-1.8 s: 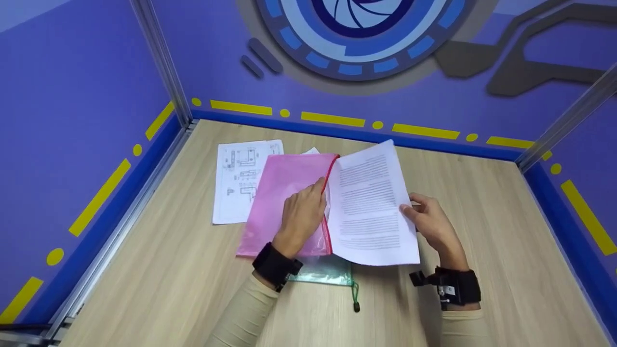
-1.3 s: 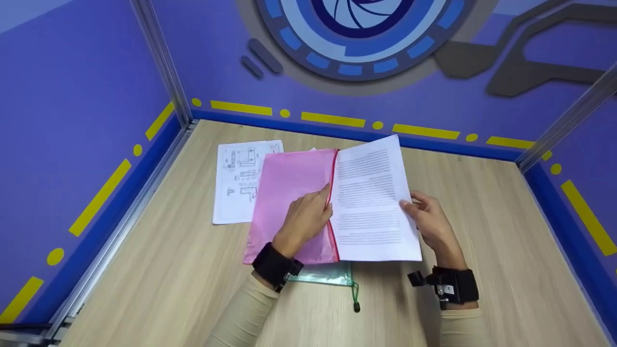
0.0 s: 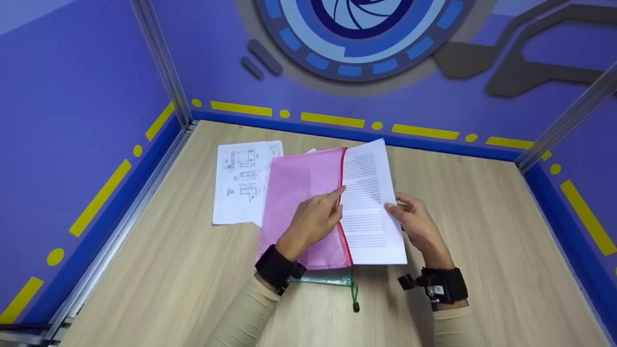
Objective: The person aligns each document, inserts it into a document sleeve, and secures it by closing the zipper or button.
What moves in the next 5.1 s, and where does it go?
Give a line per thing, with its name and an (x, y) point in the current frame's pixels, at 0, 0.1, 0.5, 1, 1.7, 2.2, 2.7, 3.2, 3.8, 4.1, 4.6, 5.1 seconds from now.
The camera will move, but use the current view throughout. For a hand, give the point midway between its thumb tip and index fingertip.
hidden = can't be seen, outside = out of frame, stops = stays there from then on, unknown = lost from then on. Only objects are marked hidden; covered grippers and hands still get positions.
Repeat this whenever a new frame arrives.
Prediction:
pink zipper document pouch: (304, 209) (306, 209) (308, 211) (312, 211) (316, 212) (322, 214) (326, 219) (326, 219) (326, 221) (321, 220) (298, 204) (291, 202)
printed text document: (359, 204) (358, 205) (351, 207) (343, 209) (333, 211) (328, 214) (327, 219) (327, 219) (327, 221) (323, 220) (302, 204) (295, 202)
left hand: (346, 200) (349, 202) (352, 204) (356, 204) (359, 207) (364, 208) (369, 211) (368, 211) (366, 210) (361, 208) (329, 186) (322, 183)
right hand: (387, 206) (386, 206) (380, 207) (373, 210) (365, 213) (361, 215) (360, 216) (359, 214) (357, 215) (356, 215) (358, 211) (362, 209)

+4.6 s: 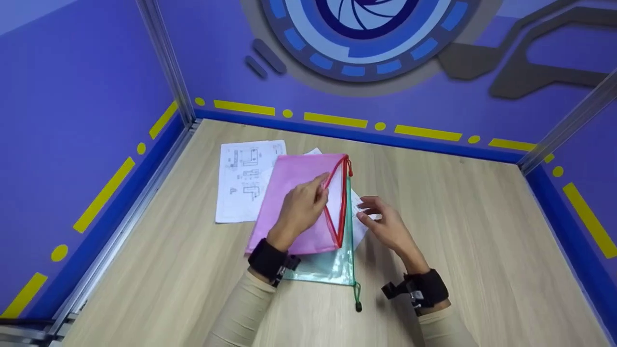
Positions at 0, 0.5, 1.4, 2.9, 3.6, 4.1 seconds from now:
technical drawing document: (359, 214) (359, 214) (359, 213) (378, 198) (403, 170) (415, 162)
right hand: (361, 211) (364, 209) (359, 226) (394, 218) (436, 198) (444, 196)

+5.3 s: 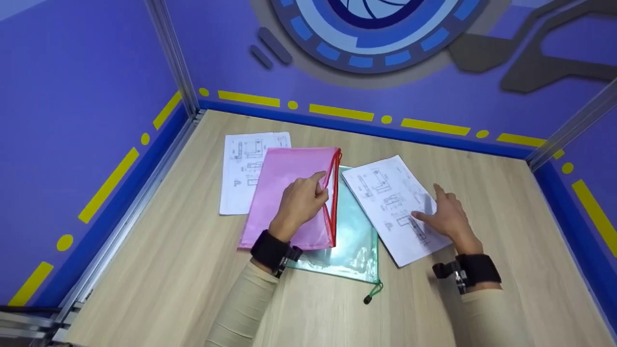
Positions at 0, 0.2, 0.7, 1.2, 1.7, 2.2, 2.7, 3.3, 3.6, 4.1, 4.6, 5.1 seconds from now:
technical drawing document: (397, 207) (398, 207) (398, 209) (404, 214) (402, 200) (412, 181) (395, 183) (372, 197) stops
left hand: (329, 184) (328, 184) (327, 185) (326, 184) (325, 186) (324, 181) (327, 180) (328, 183) (326, 179) (330, 182) (341, 191) (344, 201)
right hand: (426, 204) (425, 203) (425, 212) (431, 208) (436, 205) (447, 193) (428, 193) (401, 205) (400, 209) (399, 208) stops

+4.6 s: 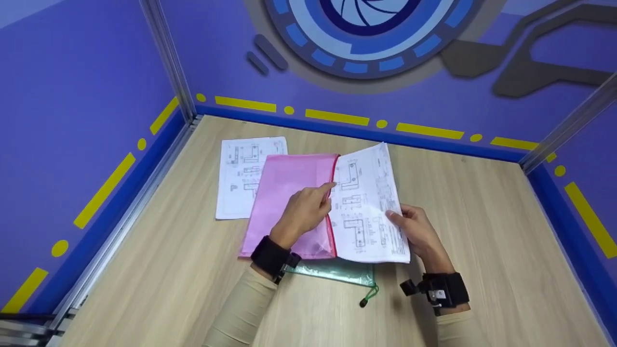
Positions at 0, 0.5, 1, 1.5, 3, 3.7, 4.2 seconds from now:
pink zipper document pouch: (292, 205) (293, 208) (300, 214) (308, 216) (325, 223) (326, 219) (339, 224)
technical drawing document: (361, 205) (364, 205) (353, 209) (343, 212) (327, 223) (329, 220) (343, 225)
left hand: (336, 195) (339, 205) (346, 207) (355, 210) (372, 215) (367, 209) (372, 214)
right hand: (389, 213) (389, 210) (382, 213) (372, 216) (357, 229) (370, 214) (404, 194)

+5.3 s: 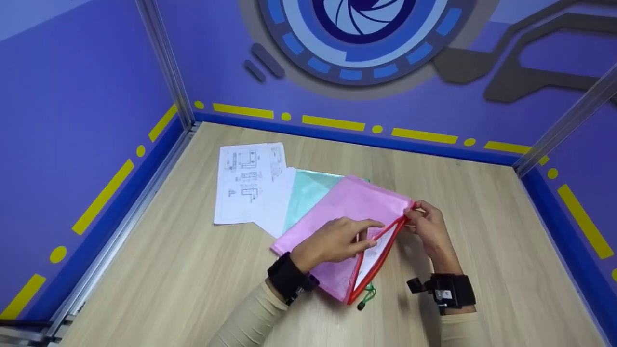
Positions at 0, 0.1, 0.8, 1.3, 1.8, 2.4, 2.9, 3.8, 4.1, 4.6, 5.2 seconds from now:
pink zipper document pouch: (345, 234) (348, 233) (380, 233) (375, 246) (418, 240) (419, 227) (421, 228) (421, 225) (419, 225) (420, 232) (415, 231)
technical drawing document: (348, 235) (348, 233) (381, 233) (376, 246) hidden hidden hidden hidden hidden hidden hidden
left hand: (382, 238) (380, 236) (358, 207) (367, 222) (365, 196) (361, 194) (360, 204) (358, 204) (358, 196) (362, 208) (358, 204)
right hand: (408, 214) (411, 212) (426, 179) (401, 188) (391, 180) (360, 198) (368, 200) (396, 195) (396, 198) (389, 202) (397, 202)

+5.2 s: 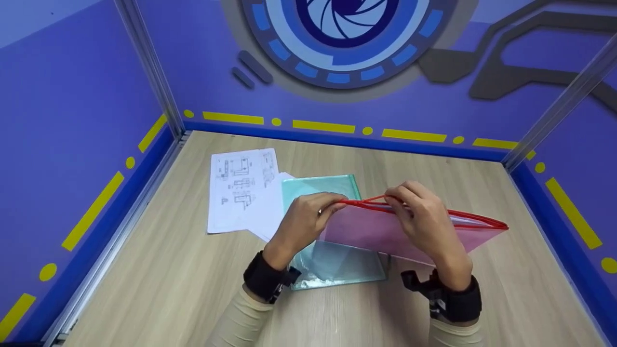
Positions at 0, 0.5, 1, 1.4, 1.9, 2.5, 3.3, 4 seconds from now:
pink zipper document pouch: (407, 231) (402, 229) (398, 228) (394, 227) (389, 226) (384, 224) (376, 222) (372, 220)
left hand: (350, 207) (346, 205) (342, 203) (339, 201) (335, 199) (332, 197) (326, 194) (320, 191)
right hand: (388, 203) (390, 204) (397, 202) (400, 201) (406, 200) (414, 198) (421, 196) (428, 196)

